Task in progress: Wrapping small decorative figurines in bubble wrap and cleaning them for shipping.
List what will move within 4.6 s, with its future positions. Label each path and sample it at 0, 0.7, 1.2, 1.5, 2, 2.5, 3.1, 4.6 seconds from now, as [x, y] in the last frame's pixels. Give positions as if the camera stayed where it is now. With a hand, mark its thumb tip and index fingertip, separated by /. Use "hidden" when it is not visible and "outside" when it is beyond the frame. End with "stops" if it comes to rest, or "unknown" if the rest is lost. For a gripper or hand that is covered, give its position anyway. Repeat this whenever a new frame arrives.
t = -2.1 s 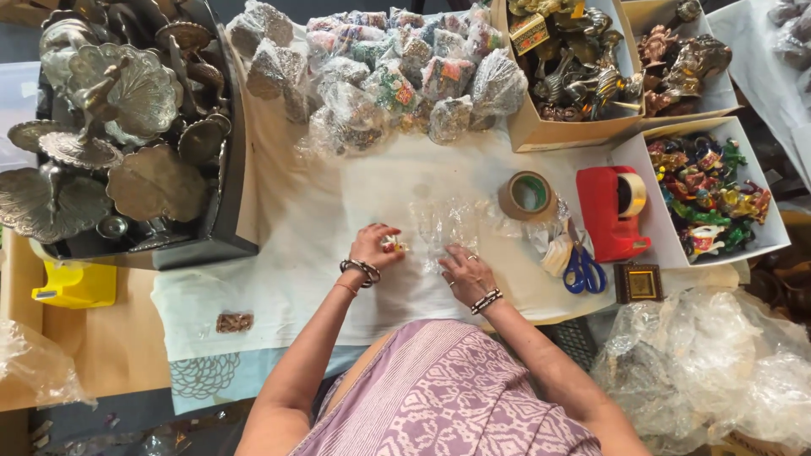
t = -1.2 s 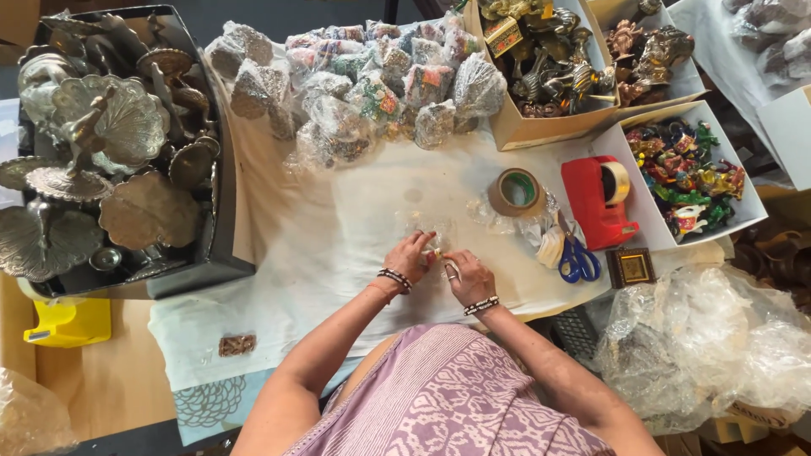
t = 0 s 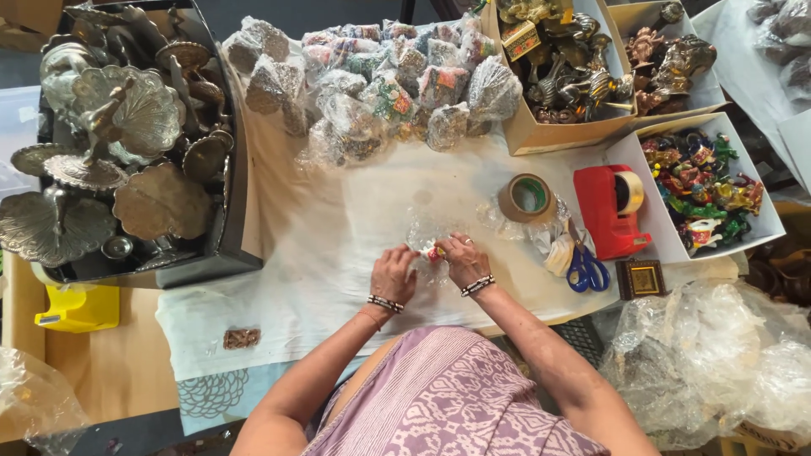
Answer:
left hand: [402, 270]/[412, 250] [435, 272]/[432, 265] [433, 234]/[432, 233] [432, 237]/[427, 225] [427, 266]/[425, 244] [423, 244]/[417, 245] [421, 237]/[417, 225] [434, 245]/[436, 237]

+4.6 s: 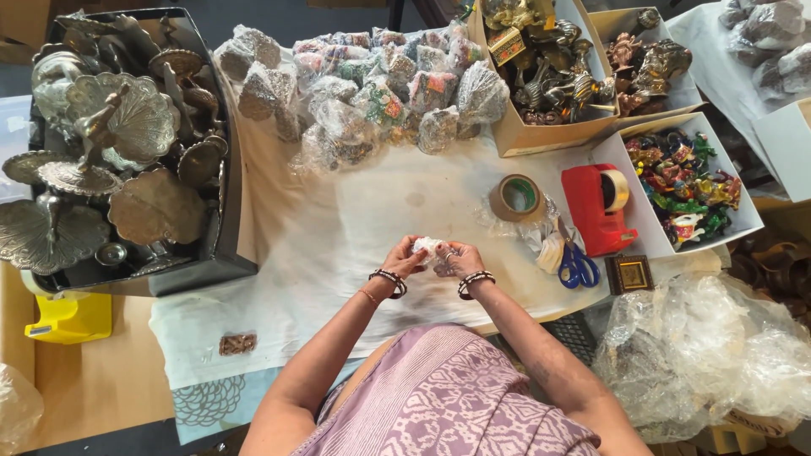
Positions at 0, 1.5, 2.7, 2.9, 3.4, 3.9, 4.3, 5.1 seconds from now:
small white and red figurine: [428, 248] [391, 229] [310, 134] [302, 139] stops
small piece of clear bubble wrap: [432, 252] [392, 229] [310, 132] [302, 136] stops
left hand: [426, 250]/[427, 242] [394, 239]/[388, 223] [324, 153]/[303, 137] [339, 167]/[304, 150] [362, 225]/[335, 198] [398, 258]/[376, 228] [403, 257]/[375, 231] [411, 261]/[385, 241]
right hand: [439, 245]/[435, 251] [436, 278]/[445, 241] [446, 304]/[447, 245] [445, 303]/[446, 244] [432, 298]/[436, 240] [438, 298]/[431, 261] [516, 280]/[514, 274] [541, 248]/[540, 235]

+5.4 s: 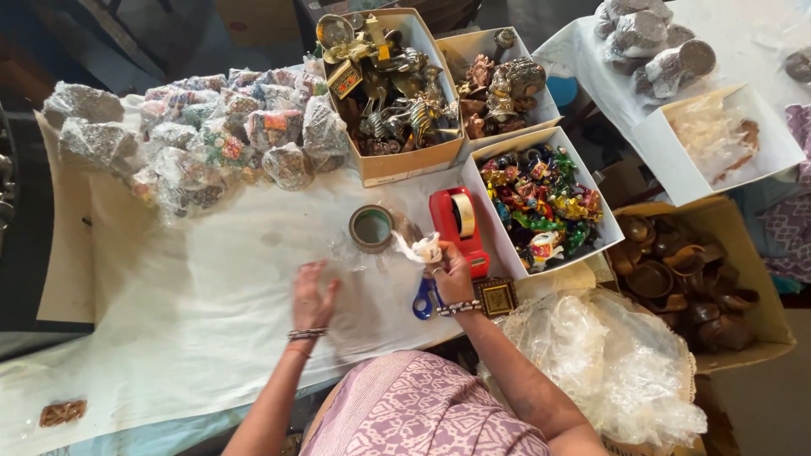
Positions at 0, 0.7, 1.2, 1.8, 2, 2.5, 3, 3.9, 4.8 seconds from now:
white cleaning cloth: [422, 250] [416, 258] [408, 262] [586, 180] [571, 186] [553, 199] [331, 263] [293, 249] [286, 256]
yellow and green painted figurine: [565, 205] [565, 205] [565, 205] [565, 205] [556, 196] [539, 191] [305, 264] [296, 284] [287, 276]
left hand: [334, 281]/[323, 261] [391, 271]/[395, 272] [399, 283]/[409, 277] [343, 303]/[340, 273] [342, 304]/[339, 275] [347, 307]/[343, 276] [300, 257]/[317, 247] [295, 257]/[315, 272] [282, 247]/[312, 269]
right hand: [426, 258]/[429, 246] [423, 273]/[423, 251] [409, 271]/[406, 258] [576, 189]/[592, 173] [552, 203]/[562, 185] [553, 204]/[562, 190] [358, 269]/[346, 249] [318, 229]/[310, 236] [299, 269]/[308, 249]

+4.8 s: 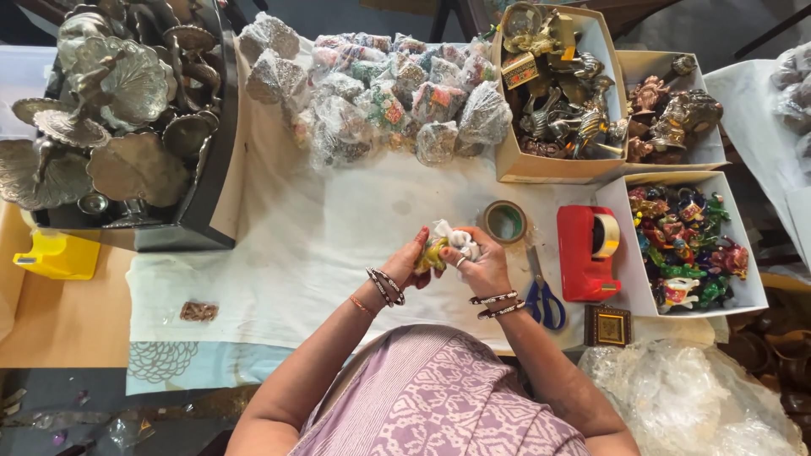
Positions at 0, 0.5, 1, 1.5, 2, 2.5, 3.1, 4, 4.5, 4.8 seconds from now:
white cleaning cloth: [455, 242] [476, 230] [434, 233] [432, 236] [420, 235] [434, 237] [460, 257] [473, 285] [514, 263] [466, 271]
yellow and green painted figurine: [431, 257] [430, 241] [436, 269] [445, 267] [430, 272] [433, 250] [435, 265] [455, 279] [455, 275] [446, 274]
left hand: [423, 227]/[442, 254] [433, 239]/[434, 228] [441, 250]/[451, 247] [442, 244]/[454, 252] [425, 240]/[443, 254] [421, 233]/[428, 228] [439, 261]/[442, 252] [462, 271]/[462, 263] [466, 273]/[458, 264] [449, 260]/[461, 256]
right hand: [441, 253]/[449, 235] [481, 232]/[482, 214] [446, 233]/[442, 224] [448, 226]/[435, 227] [439, 234]/[436, 228] [423, 265]/[437, 230] [448, 261]/[455, 253] [473, 269]/[462, 261] [507, 269]/[508, 255] [462, 286]/[461, 268]

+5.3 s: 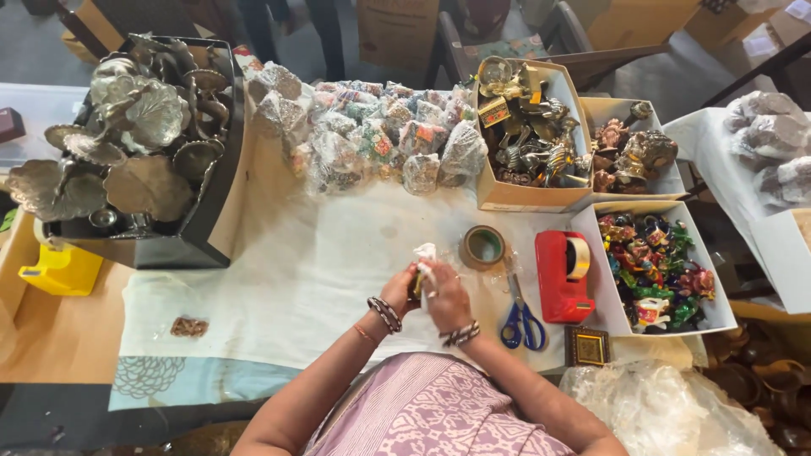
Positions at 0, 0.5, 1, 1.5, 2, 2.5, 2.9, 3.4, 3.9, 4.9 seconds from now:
white cleaning cloth: [426, 260] [431, 252] [436, 270] [450, 255] [412, 231] [406, 267] [424, 272] [442, 254] [404, 232] [437, 236]
yellow and green painted figurine: [416, 288] [427, 274] [427, 251] [405, 248] [419, 288] [390, 223] [419, 233] [395, 244] [403, 247] [419, 255]
left hand: [414, 264]/[427, 268] [421, 250]/[433, 252] [416, 244]/[426, 228] [410, 242]/[410, 229] [416, 252]/[425, 240] [371, 201]/[380, 192] [389, 210]/[422, 206] [378, 216]/[402, 229] [418, 242]/[436, 243] [411, 238]/[417, 245]
right hand: [424, 279]/[424, 260] [432, 231]/[421, 238] [435, 253]/[430, 243] [441, 249]/[442, 242] [416, 233]/[405, 227] [404, 264]/[406, 248] [435, 244]/[423, 237] [432, 247]/[440, 240] [419, 232]/[411, 224] [435, 244]/[444, 228]

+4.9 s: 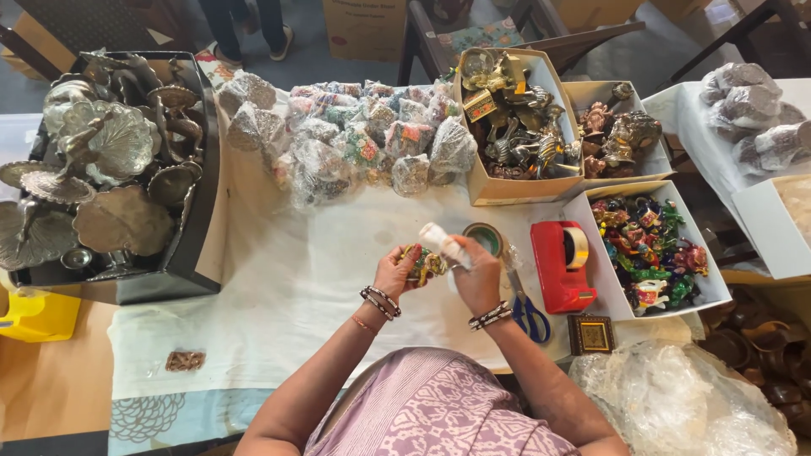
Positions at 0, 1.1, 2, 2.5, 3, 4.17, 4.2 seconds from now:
white cleaning cloth: [445, 246] [426, 250] [442, 269] [440, 298] [405, 258] [442, 247] [443, 248]
yellow and green painted figurine: [424, 263] [432, 288] [413, 262] [389, 257] hidden [430, 246] [432, 246]
left hand: [415, 247]/[421, 253] [416, 248]/[432, 254] [398, 233]/[415, 244] [375, 244]/[395, 237] [412, 250]/[428, 250] [420, 248]/[417, 235] [421, 249]/[416, 235]
right hand: [444, 253]/[451, 237] [433, 242]/[423, 225] [441, 253]/[443, 245] [459, 311]/[445, 297] [410, 271]/[413, 253] [438, 256]/[441, 239] [441, 254]/[442, 240]

